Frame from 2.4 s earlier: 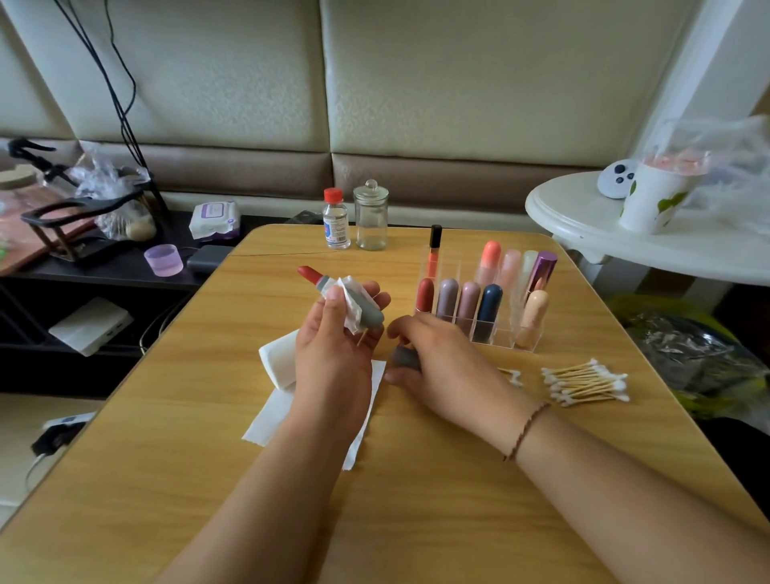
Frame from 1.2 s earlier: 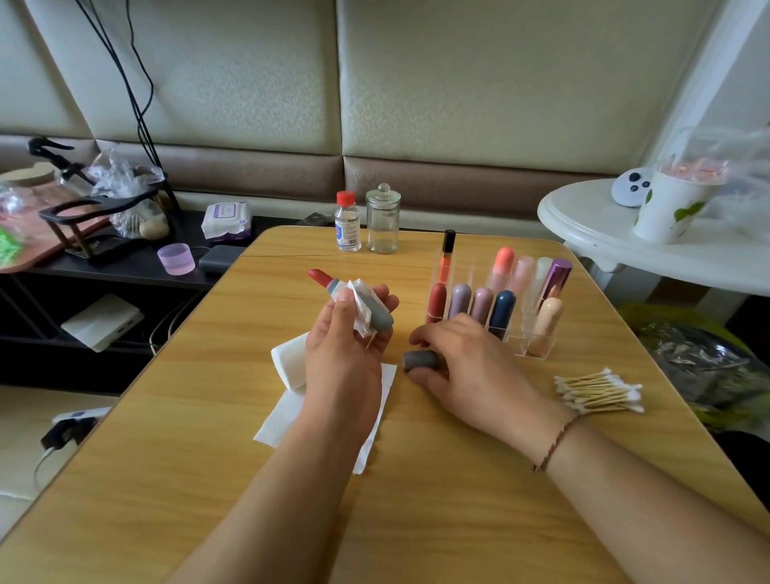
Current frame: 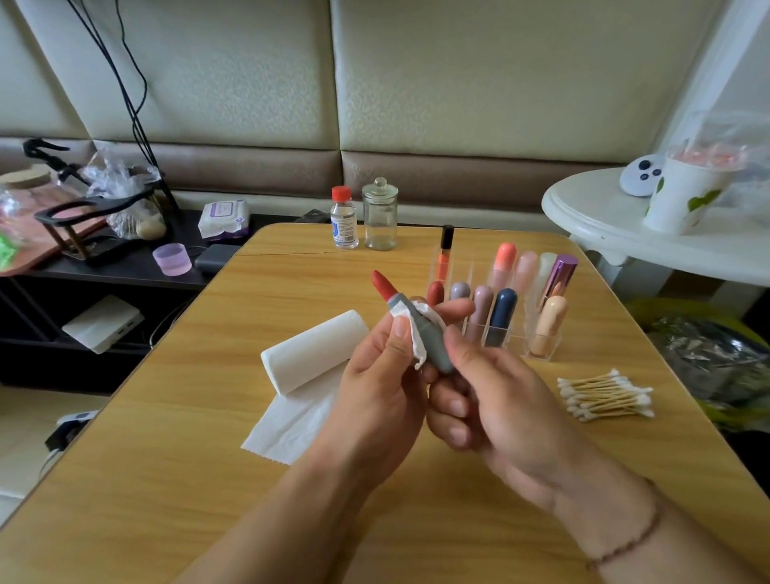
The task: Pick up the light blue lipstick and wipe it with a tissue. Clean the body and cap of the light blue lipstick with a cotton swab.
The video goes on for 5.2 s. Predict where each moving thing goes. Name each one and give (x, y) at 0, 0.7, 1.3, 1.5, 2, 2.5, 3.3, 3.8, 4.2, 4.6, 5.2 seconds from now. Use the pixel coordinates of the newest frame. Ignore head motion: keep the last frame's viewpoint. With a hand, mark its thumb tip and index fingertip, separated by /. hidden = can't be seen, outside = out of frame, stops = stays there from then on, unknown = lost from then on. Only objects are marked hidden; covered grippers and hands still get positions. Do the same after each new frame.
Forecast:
light blue lipstick with red tip: (416, 323) (425, 324) (430, 329) (440, 332) (469, 301) (428, 300) (449, 315) (474, 334) (465, 335) (471, 340) (475, 343)
small crumpled white tissue: (415, 331) (418, 332) (421, 334) (424, 337) (433, 361) (429, 372) (444, 397) (449, 414) (452, 419) (453, 425) (454, 429)
wooden cotton swab: hidden hidden hidden hidden hidden (558, 449) (516, 319) (506, 349) (511, 354) (512, 355) (508, 377)
left hand: (412, 317)/(460, 311) (416, 314)/(466, 312) (417, 313)/(470, 307) (422, 319)/(474, 315) (442, 323)/(479, 329) (449, 330)/(463, 322) (451, 336)/(474, 340) (464, 348)/(488, 355) (451, 333)/(501, 358) (452, 337)/(513, 377) (461, 339)/(504, 379)
right hand: (447, 326)/(432, 391) (431, 360)/(432, 391) (465, 331)/(452, 401) (453, 332)/(469, 399) (496, 314)/(473, 362) (521, 357)/(489, 387) (528, 337)/(510, 302) (506, 366)/(496, 351) (516, 370)/(505, 364) (526, 362)/(508, 351) (521, 376)/(500, 361)

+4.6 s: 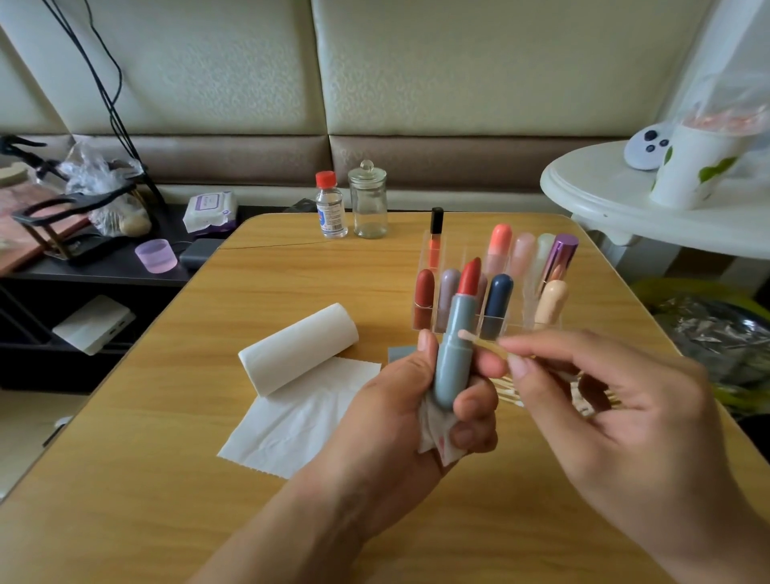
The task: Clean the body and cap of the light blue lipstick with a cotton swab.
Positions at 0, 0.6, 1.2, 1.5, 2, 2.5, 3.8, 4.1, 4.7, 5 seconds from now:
light blue lipstick with red tip: (457, 334) (463, 336) (462, 339) (463, 339) (462, 333) (493, 336) (480, 342) (481, 340) (476, 359) (470, 354)
small crumpled white tissue: (439, 430) (440, 433) (441, 436) (442, 436) (440, 429) (433, 388) hidden (455, 440) (435, 431) (433, 433)
wooden cotton swab: (500, 352) (496, 377) (503, 371) (503, 379) (500, 366) (525, 343) (511, 354) (518, 342) (506, 359) (518, 354)
left hand: (437, 331)/(504, 375) (448, 333)/(495, 376) (448, 337)/(495, 375) (445, 335)/(505, 376) (443, 328)/(501, 365) (523, 389)/(495, 384) (464, 346)/(497, 390) (483, 348)/(512, 343) (466, 360)/(505, 375) (460, 356)/(510, 369)
right hand: (519, 357)/(499, 345) (513, 373)/(490, 357) (517, 376)/(494, 361) (510, 384)/(486, 370) (516, 369)/(501, 351) (538, 356)/(521, 342) (527, 368)/(516, 351) (536, 358)/(524, 341) (529, 363)/(511, 345) (534, 363)/(516, 346)

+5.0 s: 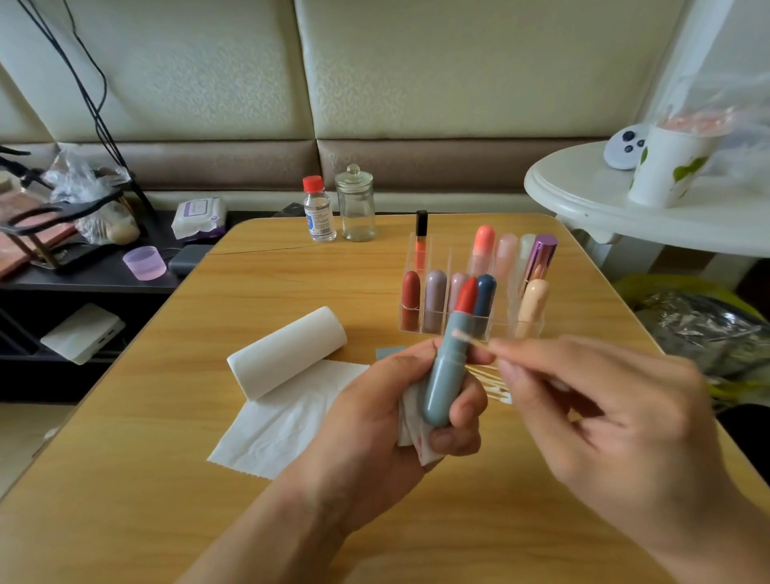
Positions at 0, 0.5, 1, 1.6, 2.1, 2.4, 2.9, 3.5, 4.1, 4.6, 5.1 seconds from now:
light blue lipstick with red tip: (451, 353) (445, 360) (441, 364) (432, 362) (431, 362) (428, 359) (436, 362) (407, 354) (404, 344) (395, 341) (413, 355)
small crumpled white tissue: (416, 431) (424, 443) (426, 453) (420, 452) (417, 454) (415, 455) (421, 458) (421, 420) (426, 414) (449, 377) (514, 325)
wooden cotton swab: (493, 352) (484, 347) (480, 375) (468, 384) (462, 392) (448, 415) (465, 388) (449, 413) hidden hidden hidden
left hand: (442, 355)/(489, 367) (457, 357)/(497, 378) (453, 345)/(529, 361) (441, 348)/(537, 360) (440, 348)/(539, 363) (439, 344)/(537, 357) (436, 340)/(536, 361) (418, 344)/(489, 337) (416, 339)/(496, 328) (402, 329)/(472, 313) (434, 345)/(494, 332)
right hand: (511, 360)/(494, 344) (505, 360)/(492, 344) (504, 375)/(489, 362) (490, 389)/(473, 372) (483, 398)/(463, 386) (477, 406)/(457, 392) (486, 397)/(465, 385) (471, 407)/(452, 392) (512, 371)/(484, 402) (441, 405)/(502, 405) (504, 338)/(563, 357)

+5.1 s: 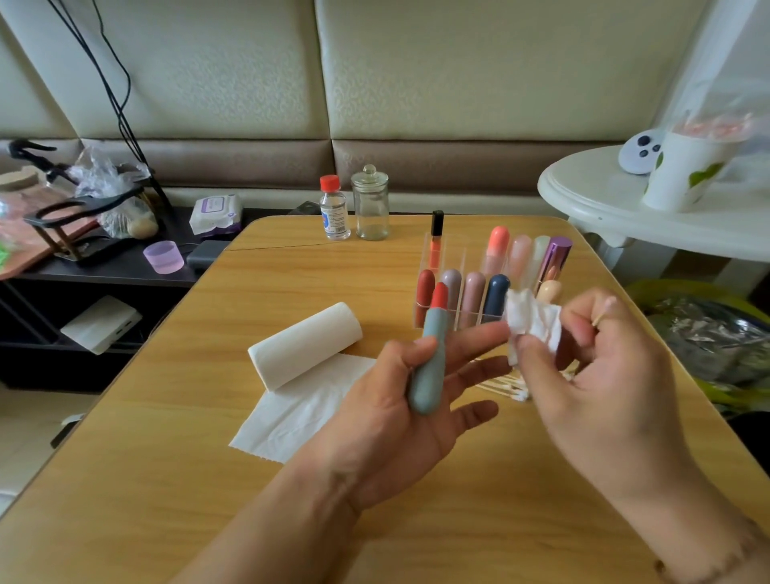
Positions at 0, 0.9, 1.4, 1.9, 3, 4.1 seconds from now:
light blue lipstick with red tip: (431, 349) (304, 289) (390, 314) (387, 320) (394, 323) (404, 330)
light blue lipstick cap: hidden (407, 348) (427, 295) (429, 318) (446, 347) (453, 362)
small crumpled white tissue: (532, 321) (473, 409) stops
wooden cotton swab: hidden hidden (527, 275) (509, 304) (518, 371) (504, 377)
left hand: (453, 339)/(509, 330) (329, 277)/(347, 260) (422, 308)/(461, 309) (415, 304)/(443, 318) (431, 323)/(454, 341) (449, 338)/(461, 362)
right hand: (519, 335)/(578, 353) (395, 347)/(396, 319) (424, 334)/(518, 316) (530, 315)/(507, 352) (496, 363)/(488, 396) (471, 369)/(478, 398)

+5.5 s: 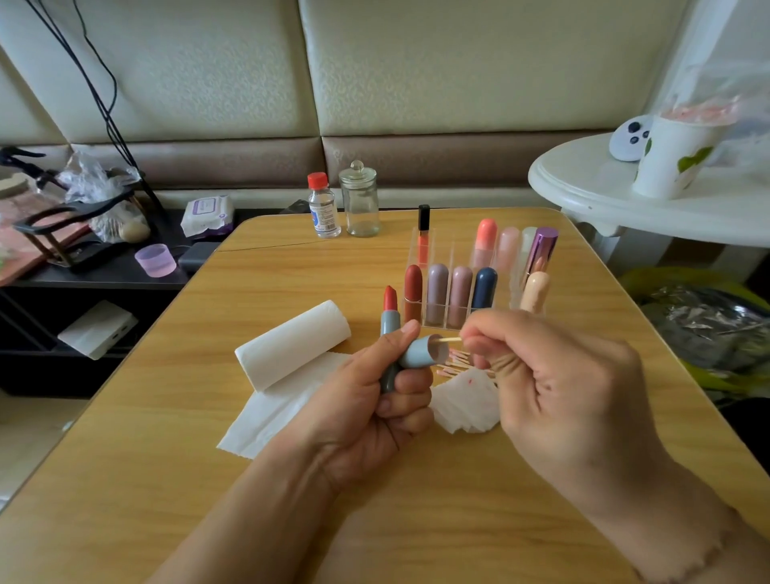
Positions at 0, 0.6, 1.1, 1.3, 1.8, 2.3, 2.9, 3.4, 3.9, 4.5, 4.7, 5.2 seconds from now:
light blue lipstick with red tip: (390, 336) (365, 320) (345, 317) (344, 318) (349, 317) (368, 321) (361, 320) (359, 322) (374, 323) (374, 327) (386, 329) (393, 334)
light blue lipstick cap: (422, 352) (400, 327) (380, 316) (378, 315) (383, 318) (404, 330) (398, 326) (394, 324) (412, 336) (418, 351) (420, 358) (429, 366)
small crumpled white tissue: (466, 402) (466, 402) (466, 402) (442, 401) (394, 470) stops
wooden cotton swab: (458, 340) (505, 309) (476, 370) hidden hidden hidden hidden hidden hidden hidden hidden hidden
wooden cotton swab: hidden hidden hidden hidden hidden hidden hidden hidden (530, 328) (458, 380) (462, 350) (452, 365)
left hand: (417, 324)/(439, 353) (395, 304)/(418, 324) (373, 297)/(394, 314) (370, 295)/(391, 313) (373, 297)/(397, 315) (392, 308)/(421, 327) (387, 309)/(409, 326) (382, 309)/(403, 323) (403, 314)/(422, 332) (414, 316)/(409, 349) (414, 320)/(408, 360) (432, 320)/(442, 359)
right hand: (496, 336)/(470, 335) (524, 302)/(504, 304) (448, 371)/(471, 374) (429, 459)/(456, 456) (510, 362)/(499, 349) (562, 371)/(570, 375) (570, 373)/(575, 373) (569, 358)/(567, 359) (541, 320)/(523, 306) (463, 378)/(457, 381) (466, 361)/(460, 357) (460, 376)/(458, 376)

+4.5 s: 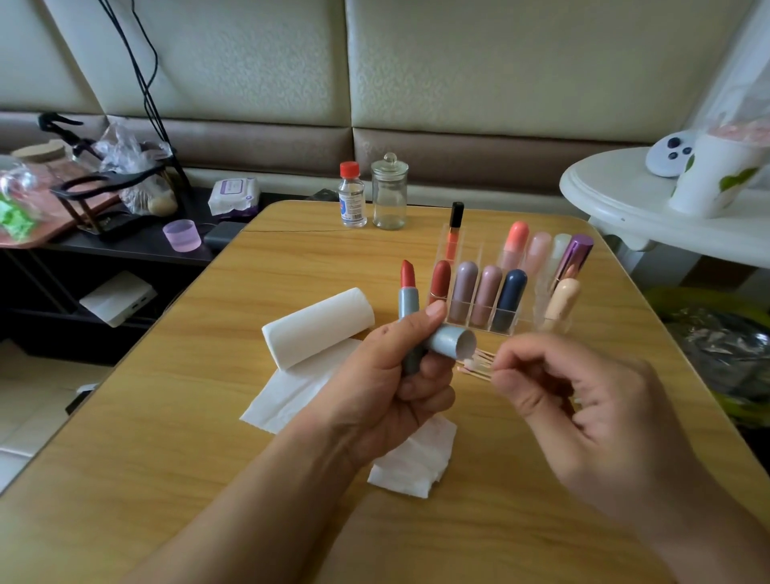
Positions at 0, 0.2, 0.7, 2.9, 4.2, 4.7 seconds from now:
light blue lipstick with red tip: (409, 314) (421, 318) (431, 323) (394, 316) (403, 318) (401, 317)
light blue lipstick cap: (451, 342) (453, 349) (464, 356) (453, 340) (472, 349) (469, 344)
wooden cotton swab: (491, 373) (498, 344) (489, 358) hidden (534, 393) (538, 402)
left hand: (449, 307)/(443, 340) (449, 311)/(442, 349) (469, 312)/(478, 351) (456, 337)/(460, 306) (464, 342)/(467, 317) (462, 343)/(466, 316)
right hand: (497, 371)/(489, 374) (502, 355)/(494, 352) (496, 368)/(493, 369) unknown

